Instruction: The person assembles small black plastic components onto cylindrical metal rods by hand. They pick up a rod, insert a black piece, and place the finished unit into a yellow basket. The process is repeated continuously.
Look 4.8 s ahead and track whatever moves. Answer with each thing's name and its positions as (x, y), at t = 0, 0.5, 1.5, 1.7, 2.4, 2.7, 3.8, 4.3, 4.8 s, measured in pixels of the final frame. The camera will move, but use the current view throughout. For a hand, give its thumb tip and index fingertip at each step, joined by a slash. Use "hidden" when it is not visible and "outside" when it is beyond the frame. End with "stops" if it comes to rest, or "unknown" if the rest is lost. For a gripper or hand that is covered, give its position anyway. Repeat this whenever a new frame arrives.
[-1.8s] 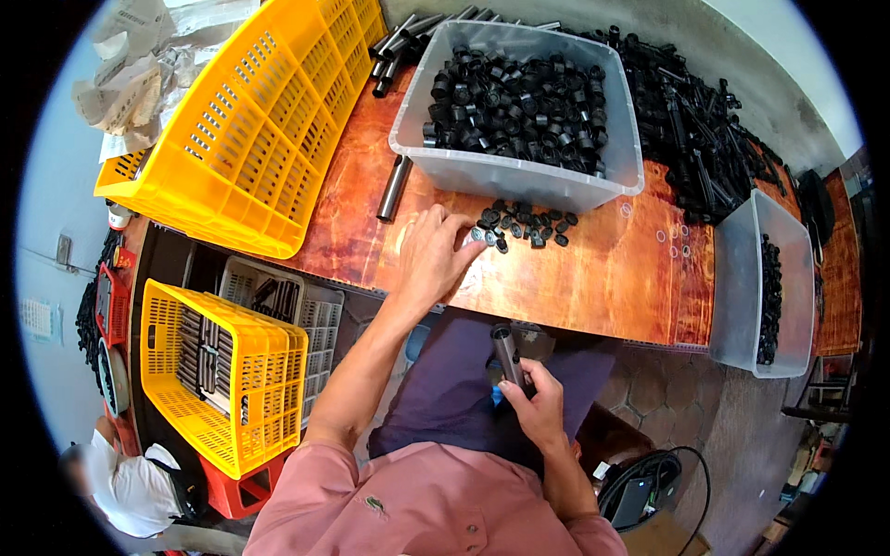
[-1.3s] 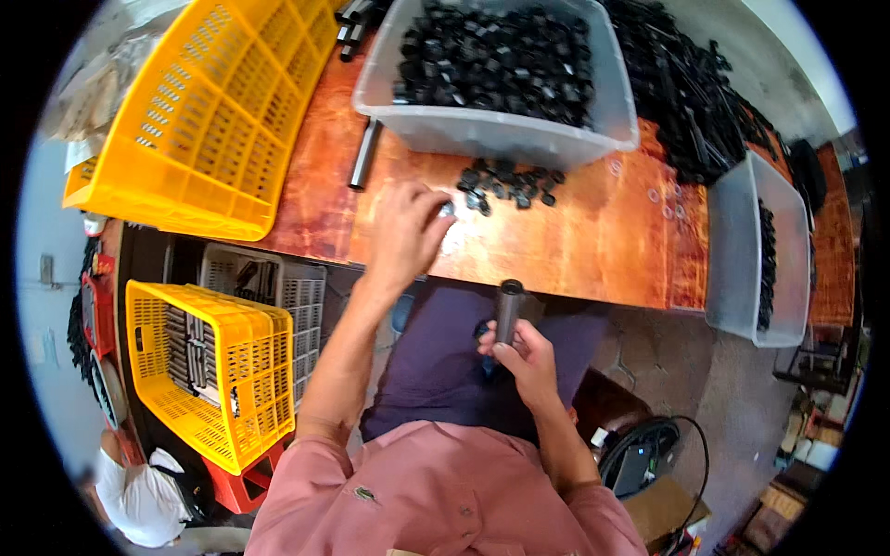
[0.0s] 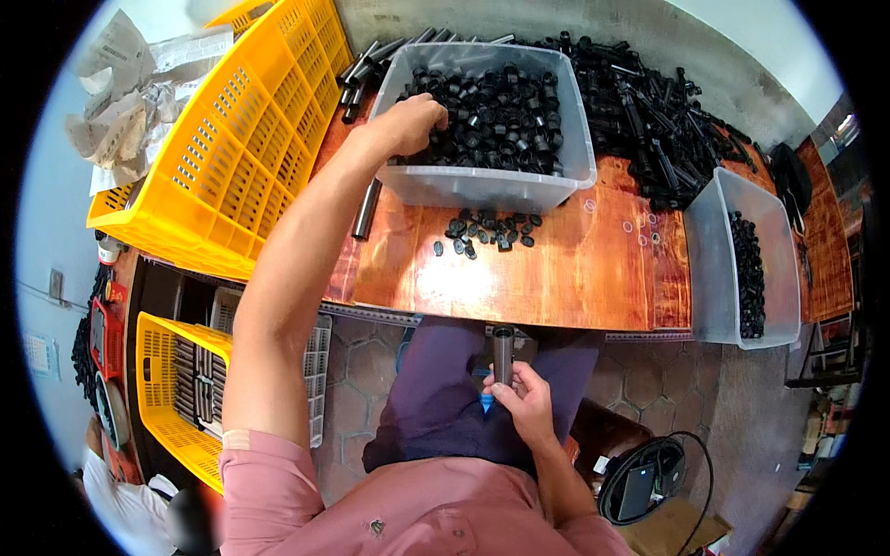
dark gray metal tube: (503, 359) (504, 358) (487, 364) (487, 364) (491, 364) (487, 378) (478, 393) (479, 383) (482, 351)
round black plastic end cap: (437, 125) (449, 179) (463, 328) (463, 330) (472, 332) (465, 347) (453, 375) (453, 353) (457, 317)
left hand: (415, 135)/(437, 127) (453, 205)/(461, 183) (458, 331)/(473, 310) (457, 335)/(472, 312) (464, 338)/(481, 320) (450, 335)/(477, 333) (449, 357)/(505, 358) (449, 341)/(499, 342) (450, 325)/(458, 295)
right hand: (494, 385)/(493, 369) (493, 382)/(495, 371) (490, 388)/(491, 370) (492, 390)/(492, 374) (503, 388)/(486, 378) (512, 386)/(479, 390) (505, 413)/(488, 403) (478, 401)/(496, 375) (477, 378)/(494, 349)

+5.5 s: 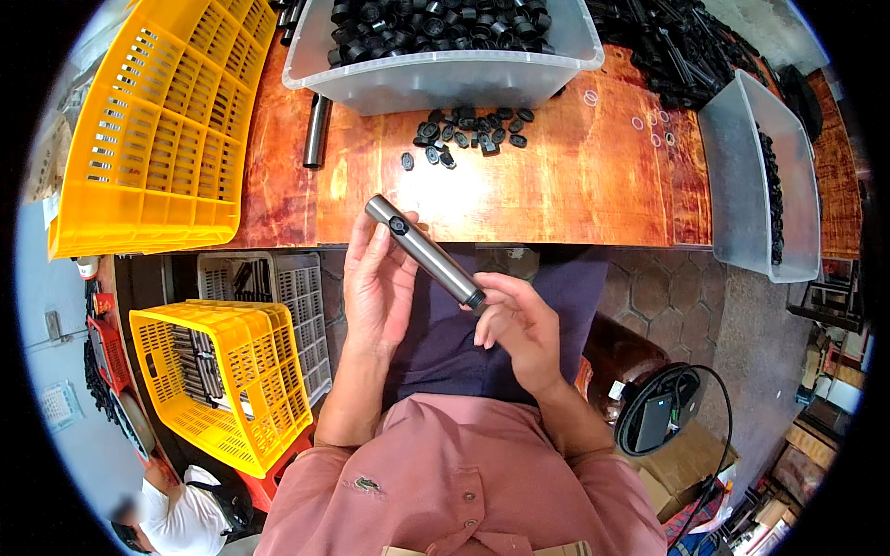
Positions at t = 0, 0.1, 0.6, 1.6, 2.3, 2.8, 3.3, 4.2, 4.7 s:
dark gray metal tube: (424, 252) (424, 253) (437, 261) (498, 277) (451, 216) (454, 228) (464, 243) (476, 277) (477, 283)
oval black plastic button: (517, 140) (517, 140) (517, 140) (517, 140) (518, 147) (534, 161) (527, 186) (501, 249) (485, 287)
left hand: (379, 229)/(380, 202) (379, 229)/(378, 204) (397, 242)/(389, 201) (521, 294)/(478, 214) (462, 220)/(462, 193) (467, 220)/(466, 193) (480, 256)/(487, 219) (493, 285)/(505, 268) (492, 294)/(504, 264)
right hand: (493, 313)/(481, 276) (467, 325)/(484, 271) (451, 309)/(468, 268) (476, 314)/(493, 271) (518, 154)/(523, 134) (549, 155)/(551, 146) (531, 199)/(536, 181) (500, 287)/(486, 268) (502, 282)/(492, 251)

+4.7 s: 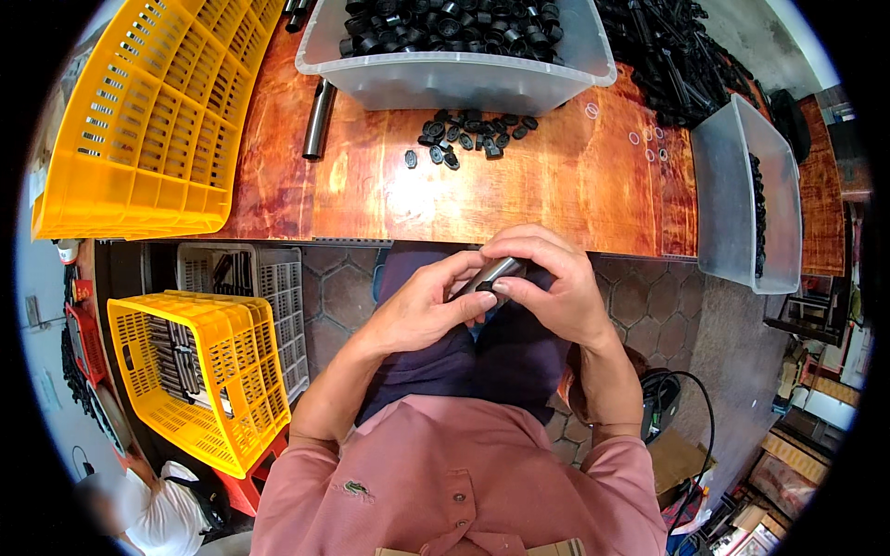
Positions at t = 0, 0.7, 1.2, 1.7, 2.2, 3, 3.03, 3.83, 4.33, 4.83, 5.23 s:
oval black plastic button: (485, 288) hidden hidden hidden hidden hidden hidden hidden hidden (460, 307) (461, 306)
left hand: (492, 295)/(502, 266) (494, 298)/(496, 265) (492, 303)/(489, 257) (489, 309)/(487, 276) (490, 305)/(495, 279) (470, 308)/(466, 268) (469, 309)/(465, 269) (464, 304)/(449, 254) (464, 314)/(447, 263) (462, 313)/(451, 258) (456, 310)/(442, 247)
right hand: (502, 284)/(495, 253) (504, 276)/(491, 252) (499, 278)/(492, 255) (494, 288)/(487, 264) (491, 280)/(486, 263) (467, 314)/(480, 276) (468, 314)/(481, 276) (468, 314)/(483, 274) (467, 321)/(481, 279) stops

